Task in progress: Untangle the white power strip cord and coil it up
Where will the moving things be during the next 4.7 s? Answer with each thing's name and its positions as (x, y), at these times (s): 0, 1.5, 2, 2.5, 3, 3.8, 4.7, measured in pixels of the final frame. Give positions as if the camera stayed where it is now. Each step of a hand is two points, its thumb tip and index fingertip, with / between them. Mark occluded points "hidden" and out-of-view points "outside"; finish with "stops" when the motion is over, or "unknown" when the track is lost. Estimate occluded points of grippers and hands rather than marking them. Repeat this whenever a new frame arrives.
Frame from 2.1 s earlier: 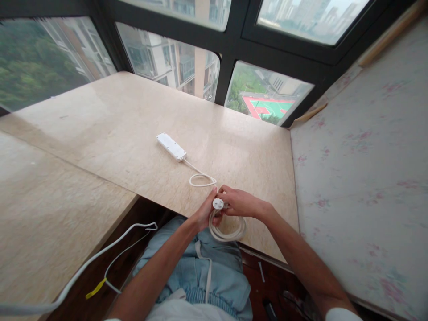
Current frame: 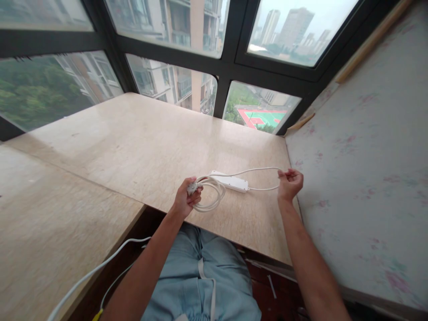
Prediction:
white power strip with cord: (230, 183) (239, 196) (240, 198) (239, 205) (236, 202) stops
left hand: (195, 178)/(204, 181) (183, 168)/(191, 178) (197, 168)/(206, 166) unknown
right hand: (279, 169)/(288, 171) (249, 189)/(244, 191) (244, 176)/(239, 180) (241, 179)/(241, 180) (248, 179)/(248, 180) (248, 186)/(243, 180) (247, 186)/(239, 185)

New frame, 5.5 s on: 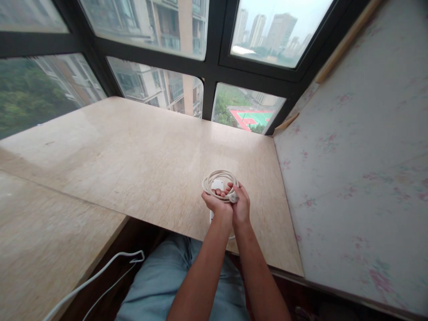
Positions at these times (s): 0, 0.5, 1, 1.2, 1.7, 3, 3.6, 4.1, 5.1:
white power strip with cord: (219, 192) (220, 195) (220, 196) (220, 200) (221, 203) (223, 199) (239, 198) (238, 194) (233, 186)
left hand: (209, 188)/(213, 194) (216, 200)/(221, 194) (238, 190)/(242, 197) (249, 203)/(248, 206) (233, 191)/(238, 202) (235, 216)/(227, 197) (240, 214)/(236, 192) (232, 201)/(229, 191) (229, 192)/(238, 195)
right hand: (232, 185)/(232, 184) (242, 185)/(244, 189) (254, 192)/(254, 194) (257, 195)/(257, 199) (277, 189)/(255, 195) (263, 214)/(270, 222) (250, 226)/(250, 226) (248, 220)/(247, 218) (253, 213)/(250, 214)

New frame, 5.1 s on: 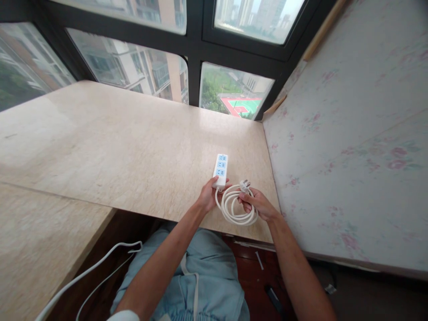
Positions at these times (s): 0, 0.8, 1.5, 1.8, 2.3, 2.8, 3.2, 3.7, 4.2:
white power strip with cord: (221, 171) (227, 155) (234, 137) (242, 133) stops
left hand: (218, 178)/(227, 181) (229, 166)/(225, 162) (240, 145)/(236, 143) (242, 142)/(241, 141) (242, 140)/(242, 139) (245, 144)/(242, 141) (242, 156)/(240, 148) (220, 165)/(222, 160) (203, 183)/(207, 182)
right hand: (240, 195)/(238, 197) (248, 174)/(246, 174) (254, 150)/(252, 148) (257, 150)/(255, 149) (260, 151)/(254, 149) (260, 151)/(256, 147) (267, 148)/(264, 148) (236, 166)/(233, 161) (223, 186)/(219, 184)

